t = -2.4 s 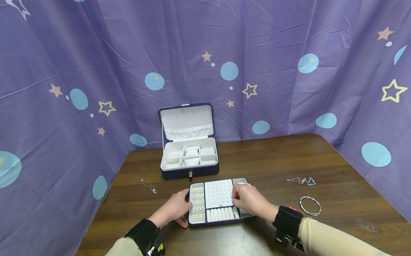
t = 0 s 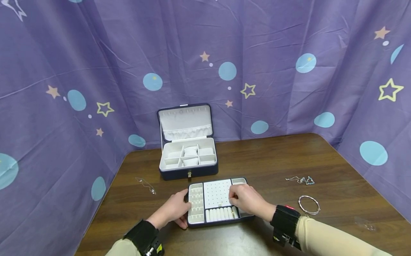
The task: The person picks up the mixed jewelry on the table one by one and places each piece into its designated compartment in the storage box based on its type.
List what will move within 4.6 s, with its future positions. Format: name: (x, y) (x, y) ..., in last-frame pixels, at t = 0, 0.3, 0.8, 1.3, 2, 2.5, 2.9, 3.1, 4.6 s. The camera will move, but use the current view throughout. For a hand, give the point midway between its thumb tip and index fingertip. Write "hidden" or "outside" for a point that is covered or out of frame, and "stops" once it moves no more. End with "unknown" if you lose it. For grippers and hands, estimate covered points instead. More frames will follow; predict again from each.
right hand: (225, 201) (225, 199) (234, 188) (243, 185) (254, 191) (254, 195) (254, 196) stops

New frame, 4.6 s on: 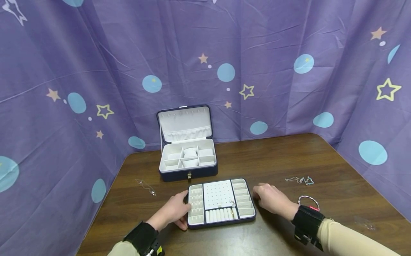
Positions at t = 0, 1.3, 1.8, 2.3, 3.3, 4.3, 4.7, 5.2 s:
small silver earring: hidden hidden (253, 196) (251, 195) (246, 196) (241, 198) stops
right hand: (255, 199) (257, 198) (250, 193) (245, 191) (240, 192) (236, 194) (234, 195) (233, 196)

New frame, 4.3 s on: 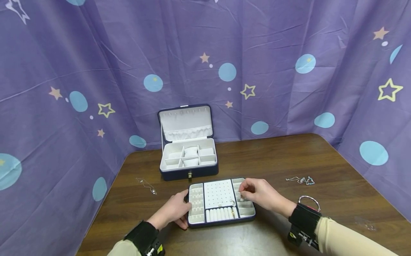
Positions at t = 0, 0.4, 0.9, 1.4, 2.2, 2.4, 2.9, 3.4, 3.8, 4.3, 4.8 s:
small silver earring: (241, 198) (240, 198) (239, 198) (238, 199) (235, 199) stops
right hand: (236, 193) (235, 195) (233, 195) (233, 196) (231, 196) (230, 196) (230, 196) stops

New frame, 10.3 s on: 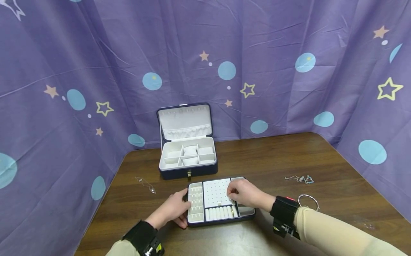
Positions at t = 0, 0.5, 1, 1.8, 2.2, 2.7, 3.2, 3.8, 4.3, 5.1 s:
silver bangle bracelet: (308, 203) (308, 203) (308, 203) (308, 203) (308, 203) (308, 203) (308, 203) (304, 203) (299, 206) (297, 205)
left hand: (184, 198) (185, 197) (185, 198) (185, 198) (185, 198) (185, 198) (185, 198) (184, 196) (178, 184) (154, 161)
right hand: (225, 196) (227, 193) (240, 185) (261, 185) (270, 188) (280, 192) (291, 195) stops

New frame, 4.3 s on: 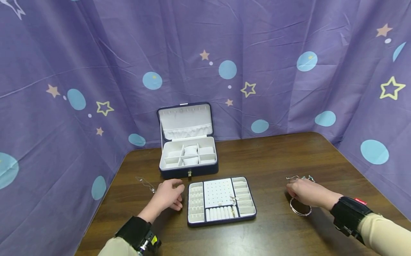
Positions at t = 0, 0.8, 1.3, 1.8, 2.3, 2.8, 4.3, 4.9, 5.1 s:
silver bangle bracelet: (301, 206) (298, 205) (297, 203) (294, 196) (291, 189) (286, 183) (275, 170) stops
navy jewelry box with hinged lid: (187, 149) (187, 149) (187, 149) (188, 149) (189, 149) (192, 150) (200, 152) stops
left hand: (179, 184) (154, 161) (154, 163) (156, 166) (158, 167) (161, 169) (170, 171) stops
right hand: (291, 195) (291, 195) (291, 192) (292, 187) (289, 181) (286, 175) (276, 163) stops

